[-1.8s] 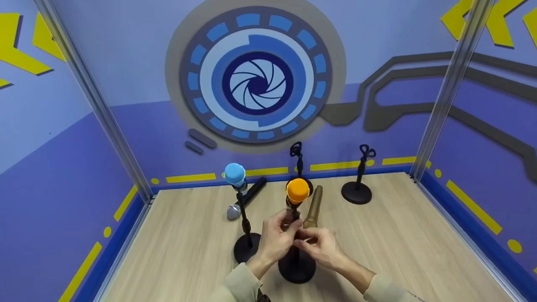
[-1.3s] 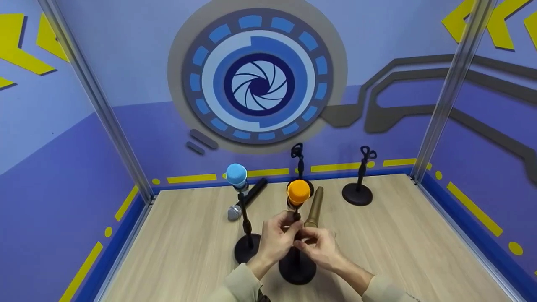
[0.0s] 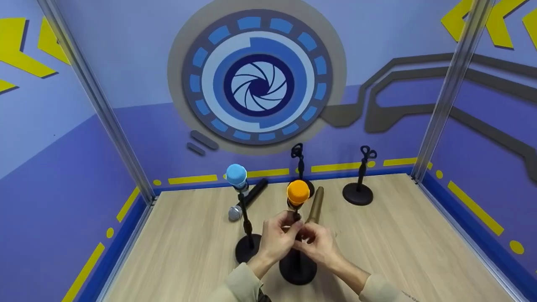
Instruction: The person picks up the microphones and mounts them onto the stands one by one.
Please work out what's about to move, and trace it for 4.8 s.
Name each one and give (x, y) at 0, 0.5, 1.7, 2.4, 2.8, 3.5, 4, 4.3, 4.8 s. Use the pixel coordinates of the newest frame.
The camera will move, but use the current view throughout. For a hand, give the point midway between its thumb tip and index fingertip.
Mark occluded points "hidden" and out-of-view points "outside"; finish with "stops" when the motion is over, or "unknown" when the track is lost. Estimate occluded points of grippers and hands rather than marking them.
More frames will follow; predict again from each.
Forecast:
left hand: (306, 224) (306, 224) (306, 225) (305, 225) (305, 225) (304, 226) (303, 226) (304, 227) (302, 236)

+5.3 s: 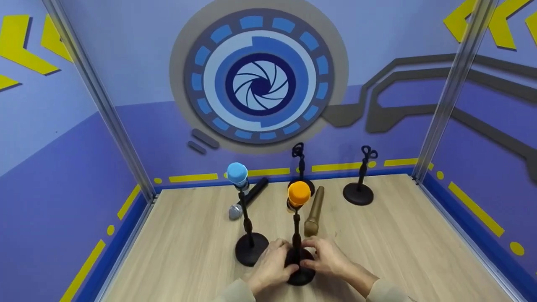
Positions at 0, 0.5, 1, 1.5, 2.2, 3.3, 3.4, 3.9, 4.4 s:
black stand with orange microphone: (297, 230) (297, 230) (297, 231) (305, 229) (322, 225) (339, 217) stops
left hand: (299, 260) (301, 268) (301, 272) (308, 269) (322, 266) (337, 258) (337, 258) (333, 258) (304, 264)
right hand: (302, 258) (302, 263) (301, 265) (307, 263) (322, 260) (336, 253) (337, 252) (338, 252) (341, 241)

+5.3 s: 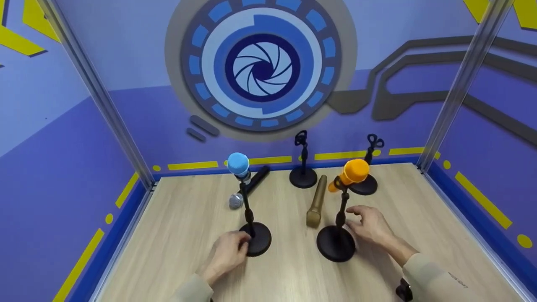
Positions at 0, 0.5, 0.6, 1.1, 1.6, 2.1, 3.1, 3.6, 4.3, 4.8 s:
black microphone with silver head: (250, 186) (250, 186) (250, 186) (250, 186) (251, 185) (252, 183) (250, 185) (244, 190) (230, 201) (224, 211)
black microphone stand: (368, 163) (368, 163) (368, 163) (368, 163) (368, 163) (367, 162) (368, 164) (371, 172) (374, 189) (375, 198)
left hand: (252, 245) (231, 216) (231, 211) (229, 195) (236, 198) (241, 200) (240, 202) (236, 208) (225, 223) (219, 235)
right hand: (349, 219) (360, 207) (362, 204) (370, 181) (378, 168) (372, 162) (368, 163) (375, 170) (376, 184) (378, 194)

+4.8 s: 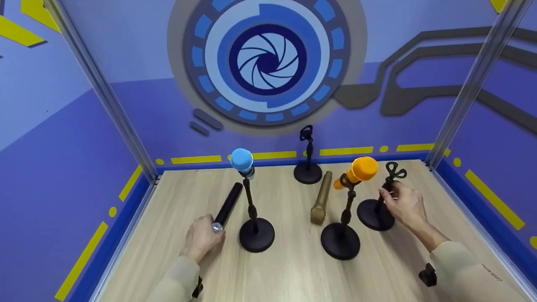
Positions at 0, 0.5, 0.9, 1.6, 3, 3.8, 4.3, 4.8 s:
black microphone with silver head: (227, 206) (224, 214) (224, 220) (223, 229) (236, 237) (262, 231) (271, 229) (272, 227)
black microphone stand: (383, 196) (381, 203) (380, 207) (382, 213) (386, 221) (390, 231) (390, 243) (368, 258)
left hand: (222, 230) (223, 239) (228, 249) (234, 248) (246, 241) (275, 235) (284, 233) (286, 232)
right hand: (385, 192) (381, 201) (379, 204) (382, 209) (386, 215) (389, 225) (387, 236) (364, 248)

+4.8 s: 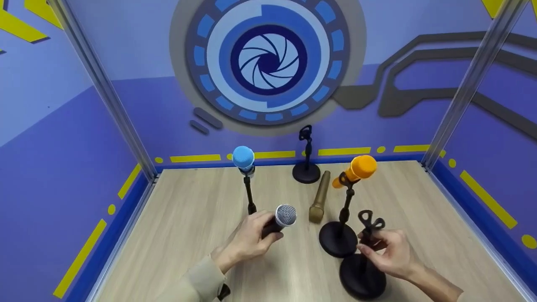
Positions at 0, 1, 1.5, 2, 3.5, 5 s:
black microphone with silver head: (272, 225) (282, 200) (290, 200) (300, 205) (300, 207) (300, 211)
black microphone stand: (366, 255) (302, 236) (299, 238) stops
left hand: (286, 229) (293, 202) (302, 198) (306, 207) (308, 209) (296, 214)
right hand: (362, 245) (301, 238) (296, 238) (296, 230) (297, 232) (300, 238)

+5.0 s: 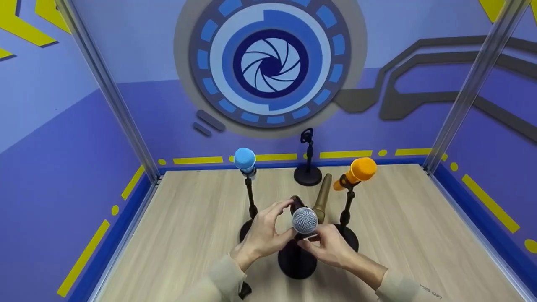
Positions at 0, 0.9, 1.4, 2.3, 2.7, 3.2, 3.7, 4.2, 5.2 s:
left hand: (297, 216) (305, 238) (307, 237) (308, 238) (305, 238) (308, 236) (306, 238) (304, 237) (304, 232)
right hand: (301, 240) (301, 254) (298, 262) (298, 263) (298, 265) (298, 264) (297, 263) (297, 264) (297, 255)

